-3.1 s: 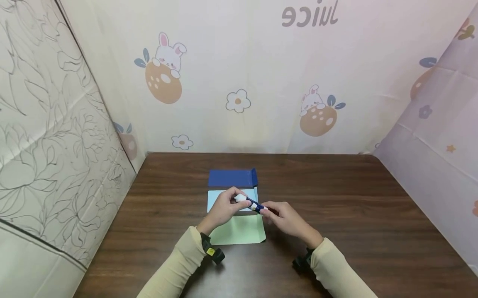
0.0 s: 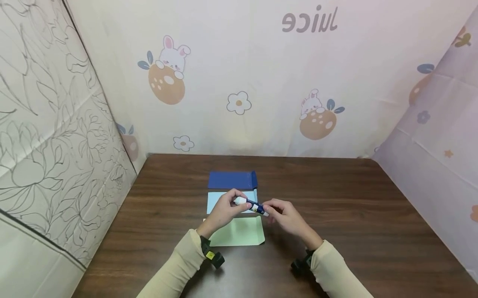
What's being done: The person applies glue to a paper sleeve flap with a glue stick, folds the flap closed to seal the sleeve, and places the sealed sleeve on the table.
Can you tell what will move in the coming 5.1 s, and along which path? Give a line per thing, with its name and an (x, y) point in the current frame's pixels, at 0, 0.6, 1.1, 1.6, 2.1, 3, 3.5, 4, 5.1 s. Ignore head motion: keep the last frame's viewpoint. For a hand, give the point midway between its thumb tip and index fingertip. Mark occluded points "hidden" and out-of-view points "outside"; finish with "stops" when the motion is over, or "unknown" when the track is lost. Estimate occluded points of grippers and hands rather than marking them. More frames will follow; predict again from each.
blue and white glue stick: (252, 206) (255, 204) (257, 204) (258, 204) (263, 203) (270, 204) (269, 207) (268, 212) (267, 217)
left hand: (256, 204) (258, 205) (259, 203) (259, 203) (257, 206) (249, 214) (249, 224) (249, 230) (250, 229)
right hand: (269, 210) (264, 208) (263, 207) (264, 206) (269, 204) (274, 206) (274, 210) (273, 215) (271, 219)

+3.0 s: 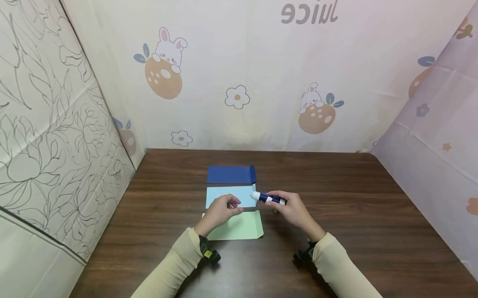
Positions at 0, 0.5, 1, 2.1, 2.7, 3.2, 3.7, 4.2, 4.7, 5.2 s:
blue and white glue stick: (269, 199) (267, 202) (266, 207) (266, 212) (263, 214) (264, 227) (259, 209) (262, 225) (260, 210) (262, 226)
left hand: (248, 209) (247, 219) (248, 225) stops
right hand: (273, 201) (273, 205) (272, 210) (270, 214) (267, 217) (269, 230) (265, 213) (266, 228) (263, 214) (266, 229)

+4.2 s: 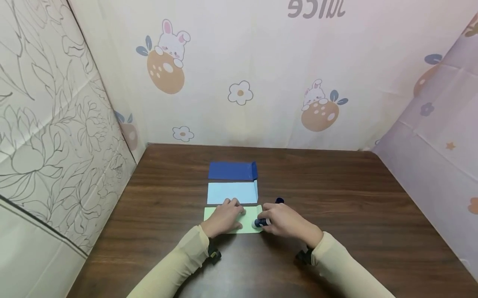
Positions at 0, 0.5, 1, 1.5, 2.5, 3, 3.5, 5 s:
blue and white glue stick: (264, 222) (262, 207) (264, 223) (262, 207) (263, 207) (265, 225) (267, 226) (270, 211)
right hand: (268, 225) (265, 211) (268, 227) (266, 210) (266, 210) (268, 229) (270, 230) (273, 215)

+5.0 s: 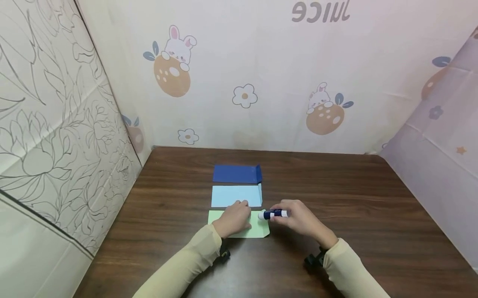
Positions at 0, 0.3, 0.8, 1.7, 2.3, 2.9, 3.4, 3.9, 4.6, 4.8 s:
blue and white glue stick: (274, 214) (278, 213) (283, 209) (290, 208) (290, 209) stops
left hand: (256, 224) (256, 222) (257, 221) (267, 215) (269, 221) (271, 222) (268, 220) (267, 221) (264, 226) (263, 227)
right hand: (277, 218) (282, 216) (289, 212) (296, 211) stops

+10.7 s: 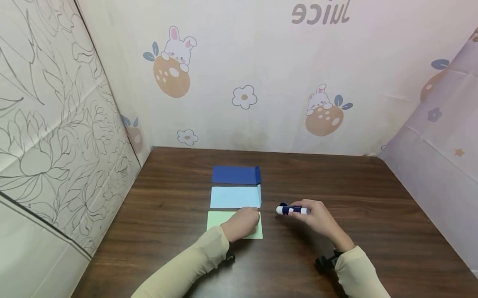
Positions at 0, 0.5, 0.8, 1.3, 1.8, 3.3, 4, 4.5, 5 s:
left hand: (260, 226) (260, 227) (262, 235) (260, 225) (266, 224) (245, 201) (248, 204) (249, 203) (251, 200)

